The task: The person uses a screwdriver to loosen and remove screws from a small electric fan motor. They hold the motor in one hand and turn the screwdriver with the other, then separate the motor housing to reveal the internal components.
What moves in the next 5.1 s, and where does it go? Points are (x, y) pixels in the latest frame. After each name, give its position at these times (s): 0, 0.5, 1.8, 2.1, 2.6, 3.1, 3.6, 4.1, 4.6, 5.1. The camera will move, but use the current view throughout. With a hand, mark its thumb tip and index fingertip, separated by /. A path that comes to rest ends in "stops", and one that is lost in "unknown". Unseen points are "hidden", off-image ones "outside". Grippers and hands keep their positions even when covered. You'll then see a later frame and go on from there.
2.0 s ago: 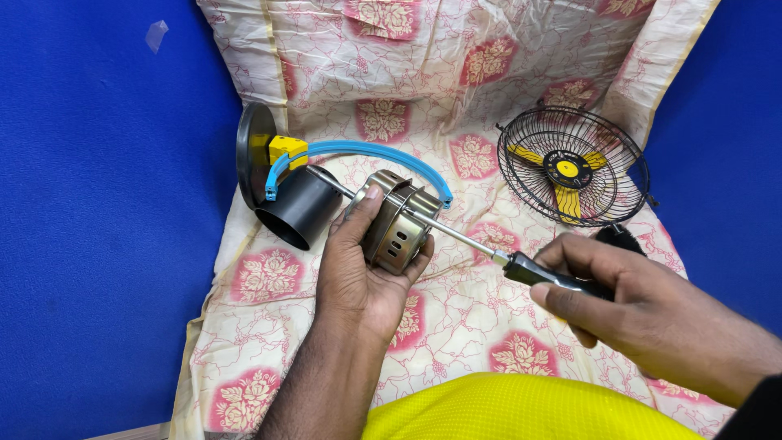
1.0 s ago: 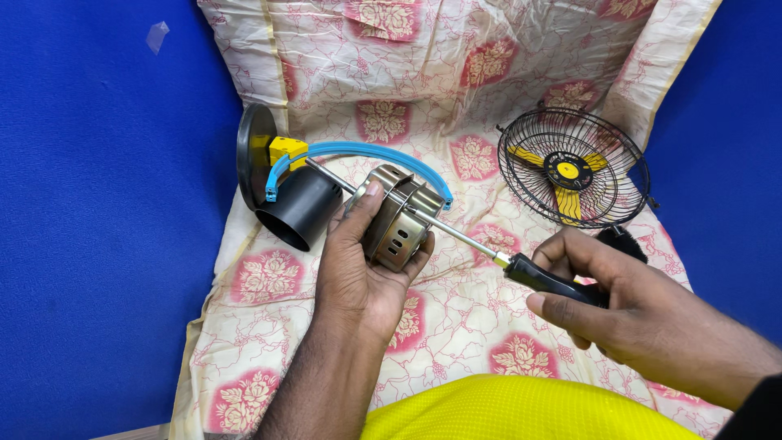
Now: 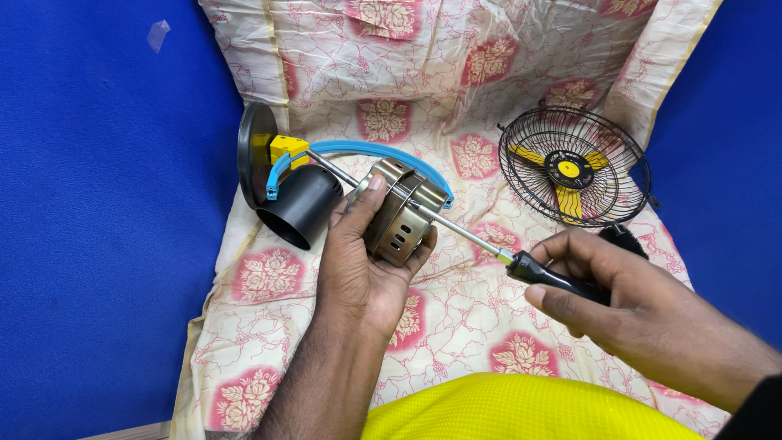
black-handled screwdriver: (519, 265) (519, 268) (515, 276) (520, 280) (526, 281) (559, 244) (525, 215) (522, 201) (537, 225) (634, 288)
fan motor body with shaft: (407, 216) (408, 217) (408, 217) (407, 215) (407, 218) (412, 207) (413, 163) (437, 153) (436, 191) (439, 252)
metal motor housing cover: (380, 192) (382, 193) (382, 193) (381, 191) (382, 195) (388, 180) (410, 135) (442, 128) (411, 159) (414, 237)
long metal screw: (409, 203) (411, 204) (412, 204) (412, 203) (412, 212) (432, 212) (457, 212) (486, 212) (505, 237) (597, 292)
left hand: (373, 184)/(368, 184) (375, 184)/(370, 182) (378, 186)/(372, 182) (373, 182)/(374, 181) (372, 185)/(375, 184) (388, 172)/(369, 171) (457, 156)/(393, 114) (477, 172)/(431, 97) (448, 145)/(402, 136) (400, 206)/(422, 219)
right hand: (535, 297)/(534, 277) (532, 300)/(538, 287) (527, 303)/(539, 310) (533, 313)/(545, 305) (547, 290)/(549, 310) (537, 241)/(491, 243) (500, 189)/(453, 190) (496, 176)/(459, 182) (517, 211)/(480, 209) (610, 279)/(591, 284)

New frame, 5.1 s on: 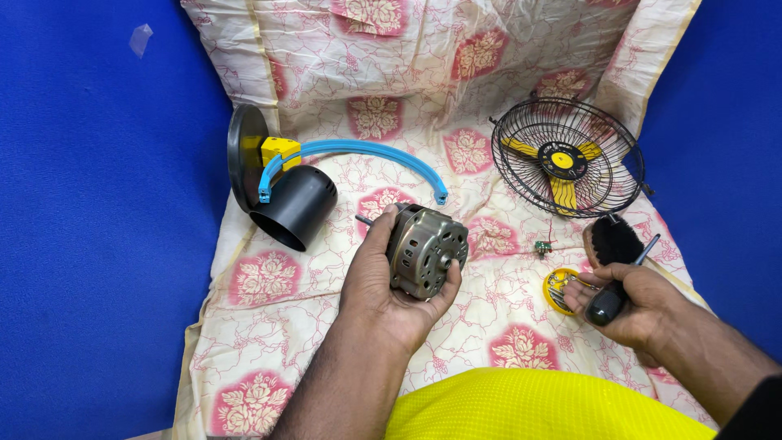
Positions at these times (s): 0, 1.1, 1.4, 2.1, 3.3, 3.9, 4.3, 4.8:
black-handled screwdriver: (623, 280) (494, 250) (482, 266) (492, 248) (521, 290) stops
fan motor body with shaft: (428, 253) (452, 241) (444, 261) (441, 258) (447, 257) (450, 273) (444, 278) (443, 275)
metal motor housing cover: (402, 240) (433, 224) (430, 250) (427, 253) (443, 243) (450, 265) (444, 270) (449, 262)
left hand: (387, 209)/(410, 221) (429, 226)/(440, 228) (427, 259)/(422, 253) (415, 269)/(419, 258) (442, 247)/(425, 250) (448, 287)/(425, 255) (436, 284)/(419, 252) (433, 270)/(422, 245)
right hand: (600, 272)/(582, 278) (471, 231)/(467, 238) (461, 262)/(463, 259) (491, 268)/(487, 268) (471, 234)/(461, 250) (473, 273)/(470, 265) (468, 275)/(465, 273) (472, 264)/(468, 264)

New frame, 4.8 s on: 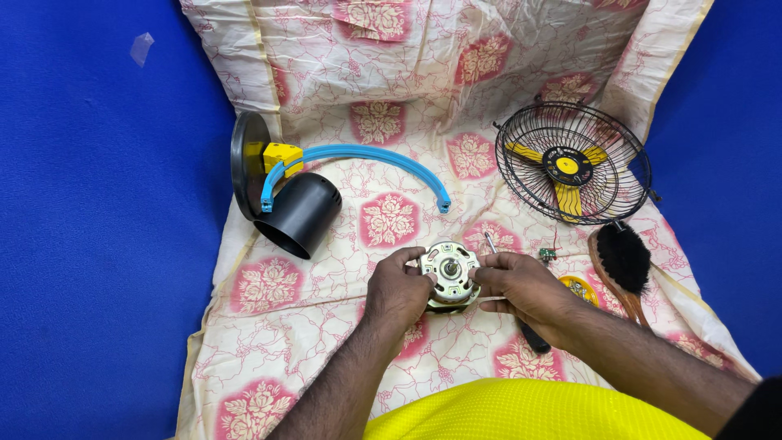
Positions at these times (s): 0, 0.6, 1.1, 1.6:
metal motor housing cover: (450, 271) (464, 220) (432, 236) (357, 282)
left hand: (434, 280)/(423, 254) (409, 190)/(419, 207) (410, 240)/(414, 232) (350, 306)/(330, 288)
right hand: (473, 273)/(469, 273) (504, 239)/(499, 212) (479, 251)/(480, 200) (485, 274)/(484, 262)

